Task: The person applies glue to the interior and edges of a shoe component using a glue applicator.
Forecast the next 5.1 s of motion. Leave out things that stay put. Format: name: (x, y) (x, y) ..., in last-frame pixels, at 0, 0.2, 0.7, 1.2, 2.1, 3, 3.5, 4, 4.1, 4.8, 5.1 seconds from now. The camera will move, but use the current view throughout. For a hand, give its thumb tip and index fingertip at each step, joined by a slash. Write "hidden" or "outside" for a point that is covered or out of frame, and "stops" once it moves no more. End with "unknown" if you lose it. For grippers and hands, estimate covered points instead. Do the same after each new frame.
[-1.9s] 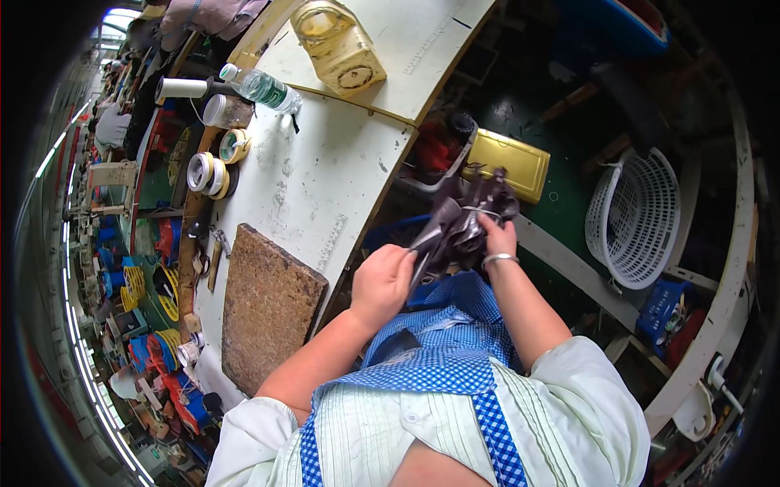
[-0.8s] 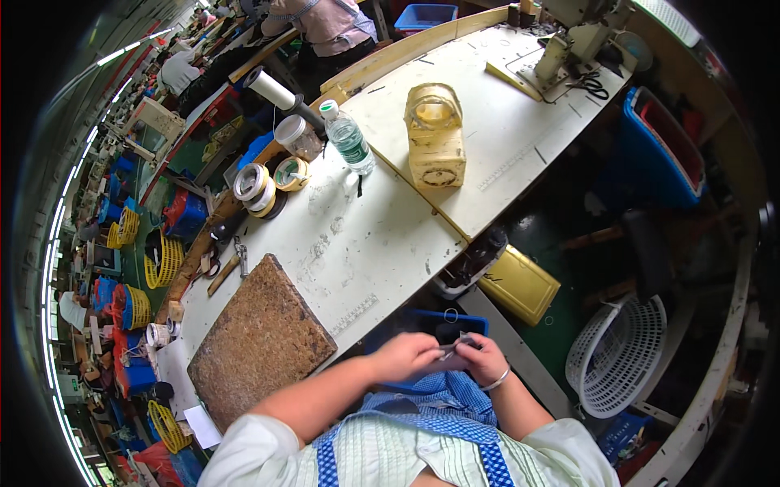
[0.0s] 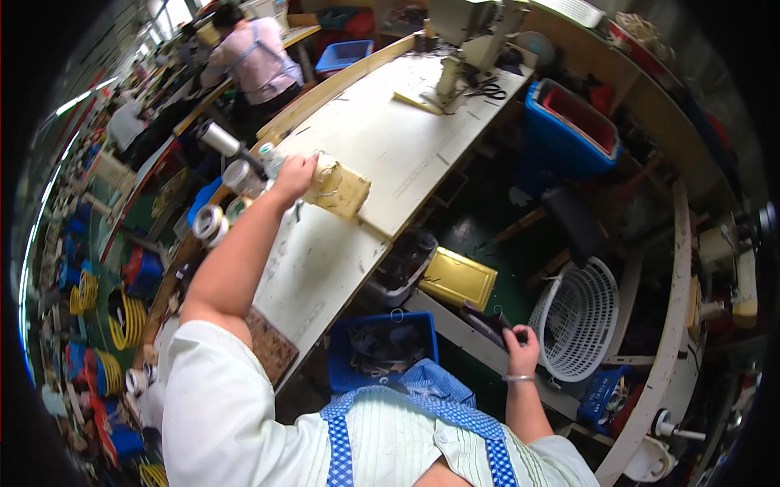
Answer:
dark purple leather shoe piece: (490, 326) (458, 294) (240, 348) (193, 419) (240, 362) (218, 374) hidden hidden hidden (209, 387) (216, 380)
yellowish plastic glue jar: (335, 189) (260, 267) (218, 400) (210, 405) (194, 415) (209, 432) (204, 421) (210, 425) (208, 423) hidden hidden
left hand: (318, 157)/(312, 168) (198, 270)/(211, 269) (182, 402)/(195, 403) (183, 420)/(187, 410) (227, 433)/(227, 429) (186, 400)/(187, 401) (179, 388)/(171, 388) (201, 396)/(185, 394) stops
right hand: (506, 330)/(512, 332) (477, 300)/(478, 296) (243, 338)/(254, 343) (190, 410)/(189, 407) (228, 333)/(231, 336) (197, 358)/(200, 369) (185, 361)/(197, 367) (210, 367)/(210, 377) (209, 372)/(209, 381) (202, 389)/(206, 391) (203, 374)/(206, 383)

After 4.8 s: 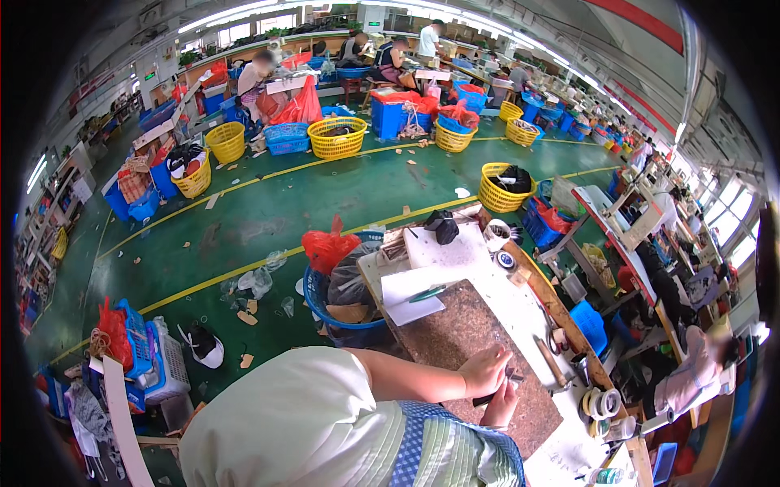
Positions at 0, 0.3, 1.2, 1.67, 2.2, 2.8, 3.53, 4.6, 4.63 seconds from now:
dark purple leather shoe piece: (502, 385) (498, 382) (499, 378) (501, 376) (494, 380) (484, 380) (489, 380) (512, 382) (513, 380)
left hand: (500, 370)/(507, 353) (499, 371)/(507, 355) (508, 354)/(510, 349) (506, 352)/(508, 350) (506, 351)/(509, 349) (507, 347)/(508, 349) (509, 351)/(509, 352) stops
right hand: (505, 377)/(496, 373) (507, 368)/(497, 367) (509, 356)/(502, 351) (504, 369)/(500, 361) (494, 372)/(500, 363) (478, 385)/(487, 372) (473, 383)/(489, 371) (487, 388)/(500, 375) (489, 387)/(502, 375)

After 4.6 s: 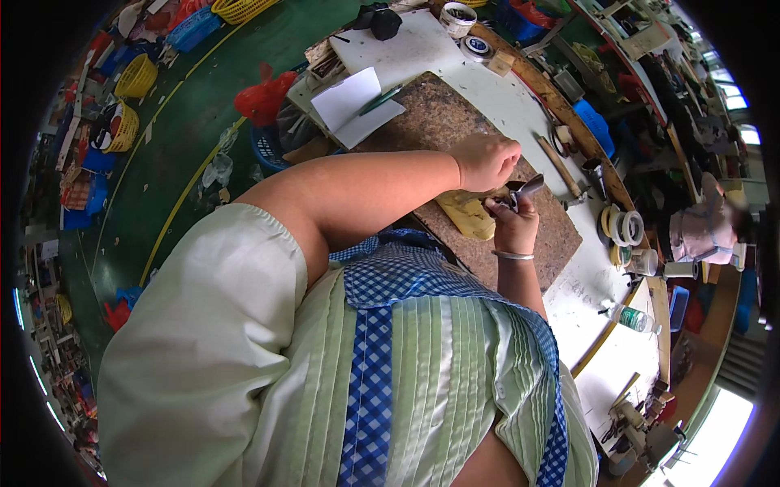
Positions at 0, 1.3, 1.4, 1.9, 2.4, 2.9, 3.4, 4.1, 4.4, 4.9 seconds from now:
dark purple leather shoe piece: (517, 192) (515, 193) (515, 195) (513, 199) (504, 193) (503, 197) (493, 201) (494, 208) (493, 208) (487, 227)
yellowish plastic glue jar: (472, 211) (474, 204) (474, 205) (474, 207) (479, 212) (474, 208) (475, 202) (485, 209) (491, 207) (493, 216)
left hand: (510, 160)/(510, 160) (503, 153)/(505, 153) (501, 155)/(504, 155) (494, 163)/(499, 163) (489, 159)/(497, 161) (495, 161)/(500, 161) (500, 156)/(504, 157) (495, 167)/(498, 168) (492, 169)/(496, 169) (476, 199)/(485, 194)
right hand: (488, 203)/(501, 186) (496, 183)/(502, 184) (495, 184)/(499, 184) (491, 189)/(495, 185) (492, 184)/(488, 180) (478, 215)/(508, 189) (469, 204)/(498, 185) (478, 201)/(484, 188) (479, 199)/(484, 189) (467, 223)/(470, 212)

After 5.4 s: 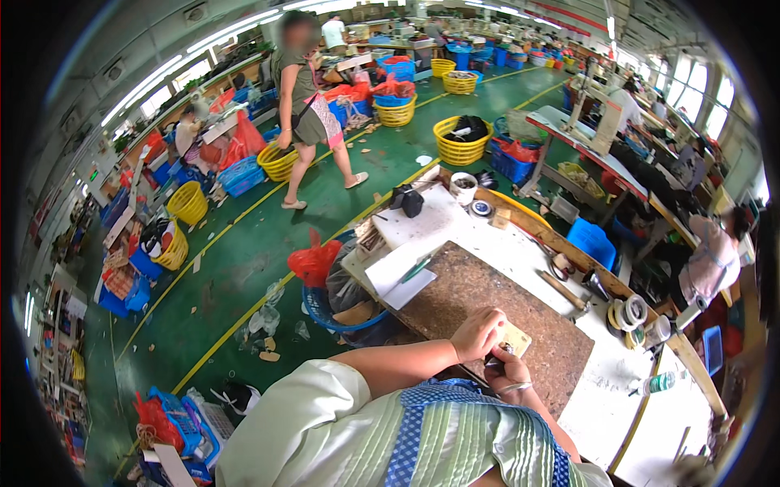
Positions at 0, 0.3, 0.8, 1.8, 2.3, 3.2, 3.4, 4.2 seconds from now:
dark purple leather shoe piece: (500, 353) (495, 358) (492, 358) (599, 362) (556, 377) (539, 396) (537, 394) (559, 380)
yellowish plastic glue jar: (511, 340) (506, 343) (507, 343) (506, 343) (516, 332) (516, 332) (516, 332) (492, 325)
left hand: (495, 329)/(500, 323) (488, 333)/(494, 328) (484, 334)/(492, 329) (489, 320)/(494, 320) (524, 293)/(518, 282) (523, 367)/(526, 369) (523, 366)/(526, 369) (504, 272)/(497, 274)
right hand: (494, 344)/(496, 345) (488, 346)/(490, 347) (487, 347)/(486, 346) (599, 359)/(595, 347) (545, 381)/(571, 363) (557, 412)/(558, 406) (565, 405)/(561, 401) (569, 383)/(562, 378)

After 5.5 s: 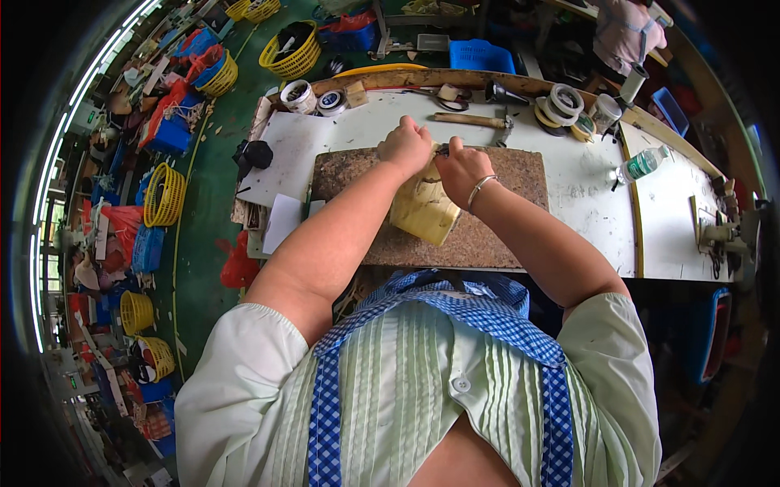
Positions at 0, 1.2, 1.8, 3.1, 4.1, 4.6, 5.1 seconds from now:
dark purple leather shoe piece: (442, 150) (446, 181) (446, 181) (456, 152) (543, 212) (471, 200) (438, 207)
yellowish plastic glue jar: (425, 203) (425, 212) (425, 212) (425, 212) (404, 199) stops
left hand: (423, 130)/(411, 132) (358, 153)/(370, 144) (361, 184)/(415, 155) (438, 133)/(421, 113) (381, 162)/(371, 155) (404, 143)/(404, 139) (289, 134)/(287, 135)
right hand: (447, 171)/(446, 166) (476, 225)/(465, 190) (501, 215)/(503, 202) (472, 143)/(476, 138) (552, 215)/(552, 195) (496, 204)/(491, 186) (472, 222)/(475, 210)

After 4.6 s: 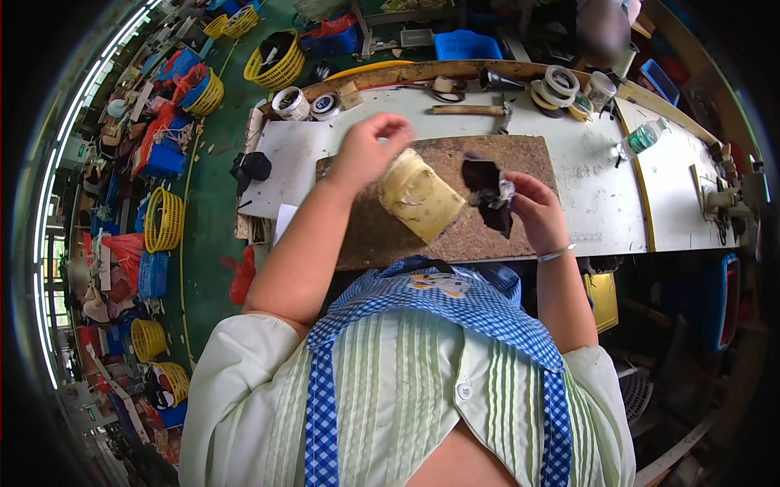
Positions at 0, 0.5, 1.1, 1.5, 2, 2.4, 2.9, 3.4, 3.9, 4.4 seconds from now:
dark purple leather shoe piece: (489, 195) (455, 204) (447, 192) (447, 192) (447, 192) (441, 195) (433, 192) (438, 205) stops
metal rod tool with red T-handle: hidden hidden hidden hidden (508, 175) (525, 216) (497, 213) (564, 230) (490, 220) (495, 238)
left hand: (414, 141)/(413, 137) (290, 142)/(288, 143) (256, 138)/(256, 138) (242, 119)/(240, 121) (403, 166)/(401, 177) (434, 155)/(425, 138) (420, 166)/(415, 167) (411, 177)/(435, 177) (414, 178)/(431, 181) (412, 190)/(392, 173)
right hand: (511, 197)/(505, 179) (487, 217)/(490, 205) (509, 199)/(500, 195) (532, 189)/(537, 182) (527, 192)/(501, 167) (524, 219)/(523, 214) (494, 212)/(494, 210) (539, 216)/(535, 216) (476, 217)/(477, 216) (481, 232)/(484, 227)

